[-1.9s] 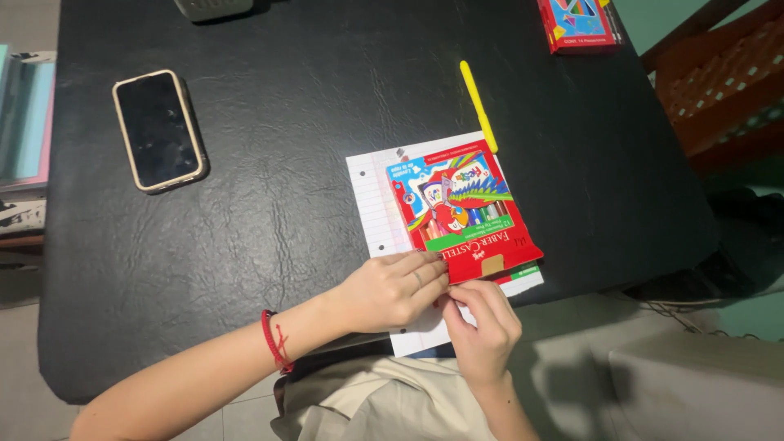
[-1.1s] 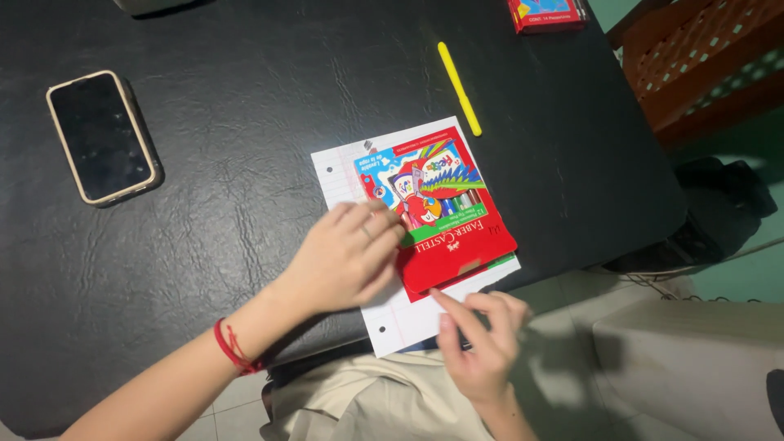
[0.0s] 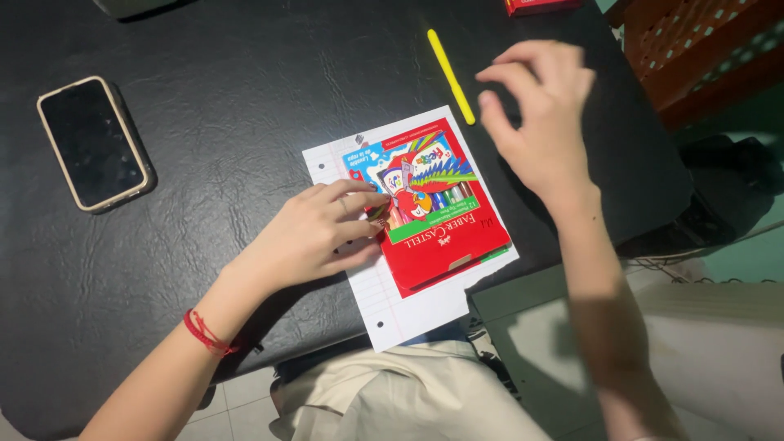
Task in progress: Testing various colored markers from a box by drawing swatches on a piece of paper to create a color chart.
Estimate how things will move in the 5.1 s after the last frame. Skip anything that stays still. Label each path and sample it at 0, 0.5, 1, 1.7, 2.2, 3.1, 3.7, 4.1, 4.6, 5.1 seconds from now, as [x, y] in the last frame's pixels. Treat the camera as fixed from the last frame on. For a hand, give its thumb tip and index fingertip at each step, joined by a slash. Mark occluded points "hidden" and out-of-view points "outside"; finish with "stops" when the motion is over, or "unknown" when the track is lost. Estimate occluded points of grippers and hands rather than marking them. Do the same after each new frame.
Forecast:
red Faber-Castell marker box: [428, 205] [419, 221] [407, 227] [414, 202] [409, 202] [414, 201] [412, 201] [419, 206] stops
yellow marker: [451, 77] [451, 77] [447, 76] [576, 62] [515, 321] [495, 310] [462, 316] [454, 310] [438, 297] hidden
left hand: [380, 249]/[378, 231] [384, 239]/[382, 214] [367, 243]/[375, 235] [375, 245]/[377, 239] [387, 262]/[387, 238] [376, 240]/[381, 235] [376, 241]/[382, 233] [382, 248]/[389, 237] stops
right hand: [488, 94]/[483, 83] [457, 203]/[455, 183] [470, 106]/[470, 124] [570, 64]/[575, 50] [544, 332]/[574, 344] [501, 312]/[532, 325] [455, 316]/[476, 330] [449, 318]/[458, 309] [455, 312]/[443, 304] [439, 311]/[447, 304]

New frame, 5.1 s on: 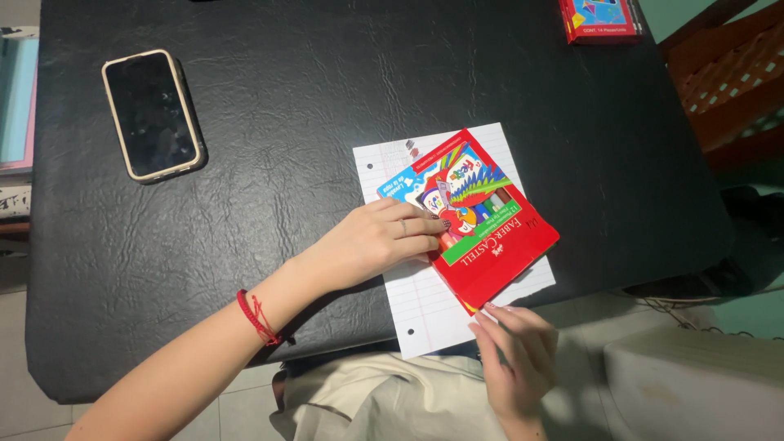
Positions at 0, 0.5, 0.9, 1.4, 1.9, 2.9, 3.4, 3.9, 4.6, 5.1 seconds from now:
red Faber-Castell marker box: [468, 219] [470, 217] [469, 217] [468, 220] [456, 240] [479, 167] [481, 118] [467, 131] [457, 130] [460, 172]
left hand: [429, 257]/[432, 246] [428, 258]/[436, 244] [433, 256]/[439, 241] [423, 249]/[446, 241] [472, 315]/[449, 283] [467, 256]/[389, 131] [149, 133]/[155, 110] [199, 3]/outside outside [415, 170]/[430, 155]
right hand: [472, 325]/[482, 319] [453, 332]/[465, 302] [460, 333]/[466, 302] [512, 318]/[512, 305] [500, 321]/[514, 295] [477, 229]/[515, 190] [513, 147]/[544, 105] [499, 160]/[529, 124] [486, 163]/[505, 131] [491, 168]/[520, 119]

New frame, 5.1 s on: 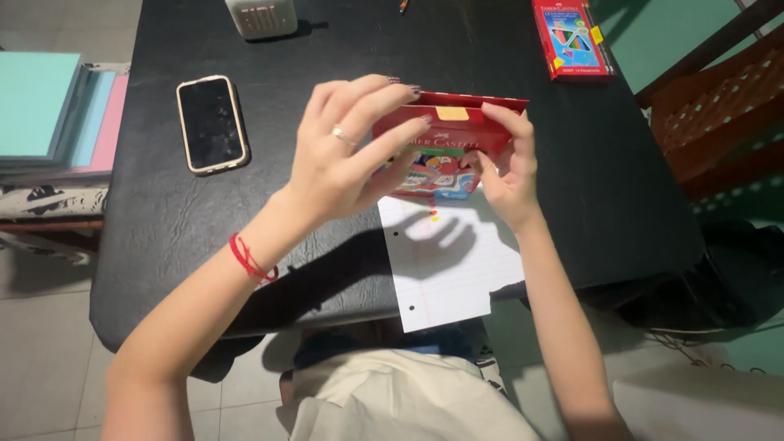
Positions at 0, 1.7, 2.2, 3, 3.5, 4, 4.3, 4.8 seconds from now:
right hand: [473, 153]/[492, 110] [457, 149]/[453, 134] [458, 150]/[455, 135] [463, 136]/[458, 122] [464, 126]/[463, 112] [443, 139]/[461, 122] [460, 118]/[464, 109] [441, 116]/[455, 87]

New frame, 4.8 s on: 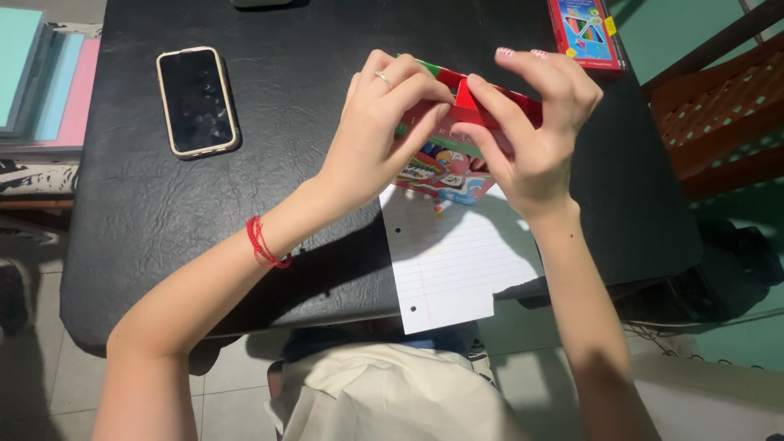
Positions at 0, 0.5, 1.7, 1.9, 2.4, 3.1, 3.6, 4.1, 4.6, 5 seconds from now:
left hand: [442, 104]/[448, 104] [449, 112]/[445, 99] [441, 106]/[445, 99] [441, 114]/[448, 101] [440, 118]/[448, 104] [453, 108]/[471, 94] [443, 128]/[457, 107] [436, 134]/[452, 112] [431, 140]/[467, 101] [412, 130]/[448, 83]
right hand: [455, 112]/[472, 80] [459, 107]/[470, 102] [490, 129]/[498, 113] [489, 131]/[502, 113] [493, 132]/[505, 113] [491, 146]/[499, 114] [486, 141]/[489, 116] [488, 144]/[488, 123] [495, 150]/[511, 110] [487, 147]/[544, 96]

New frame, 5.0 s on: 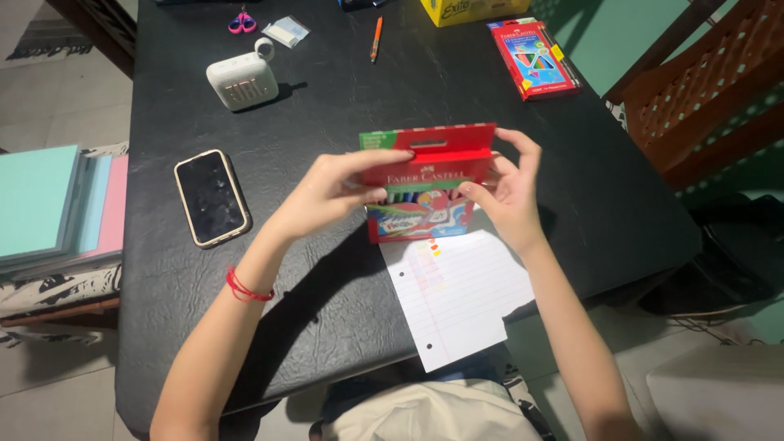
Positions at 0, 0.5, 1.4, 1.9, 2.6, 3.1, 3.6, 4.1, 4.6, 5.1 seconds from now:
red Faber-Castell marker box: [424, 184] [392, 126] [510, 84] [557, 49] [470, 55] [463, 55] [461, 62] [468, 55] stops
lined paper with color swatches: [458, 284] [458, 284] [458, 284] [458, 284] [458, 284] [458, 284] [458, 284] [458, 284] [457, 257] [442, 256]
left hand: [389, 188]/[410, 145] [359, 144]/[342, 94] [386, 180]/[370, 143] [390, 188]/[390, 162] [388, 188]/[392, 165] [389, 186]/[394, 165] [392, 187]/[395, 167] [401, 191]/[398, 165] [417, 221]/[408, 178] [308, 96]/[300, 74]
right hand: [461, 186]/[499, 134] [462, 177]/[462, 157] [550, 112]/[552, 110] [592, 64]/[612, 67] [500, 68]/[519, 71] [481, 60]/[501, 66] [486, 50]/[496, 57] [446, 136]/[437, 117] [445, 222]/[431, 184] [397, 129]/[395, 119]

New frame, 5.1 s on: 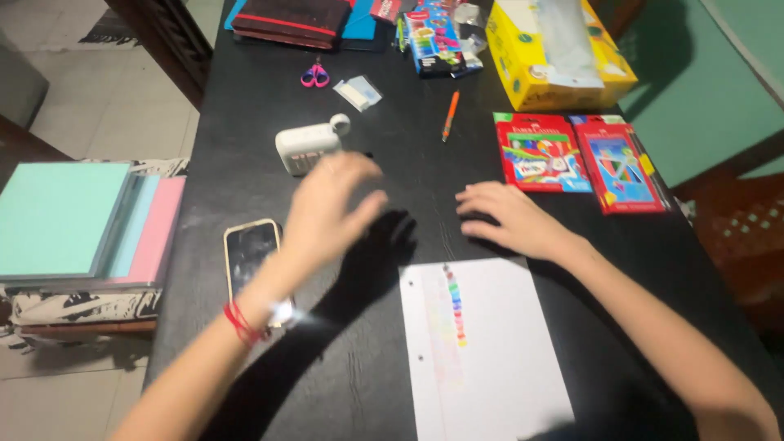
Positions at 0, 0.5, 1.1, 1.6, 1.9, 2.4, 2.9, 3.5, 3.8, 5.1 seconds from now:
red Faber-Castell marker box: hidden outside outside outside outside outside outside [481, 255] [480, 294] [466, 297]
left hand: [380, 196]/[376, 173] [306, 22]/[281, 10] outside [338, 6]/outside outside outside [411, 60]/[392, 69] [487, 397]/[480, 395] [447, 369]/[464, 343] [419, 250]/[404, 250]
right hand: [462, 230]/[459, 214] [409, 143]/[400, 134] [415, 148]/[401, 136] [417, 150]/[401, 137] [418, 153]/[401, 137] [414, 147]/[398, 136] [467, 113]/[447, 105] [518, 287]/[502, 269] [528, 298]/[516, 271] [518, 283]/[499, 256]

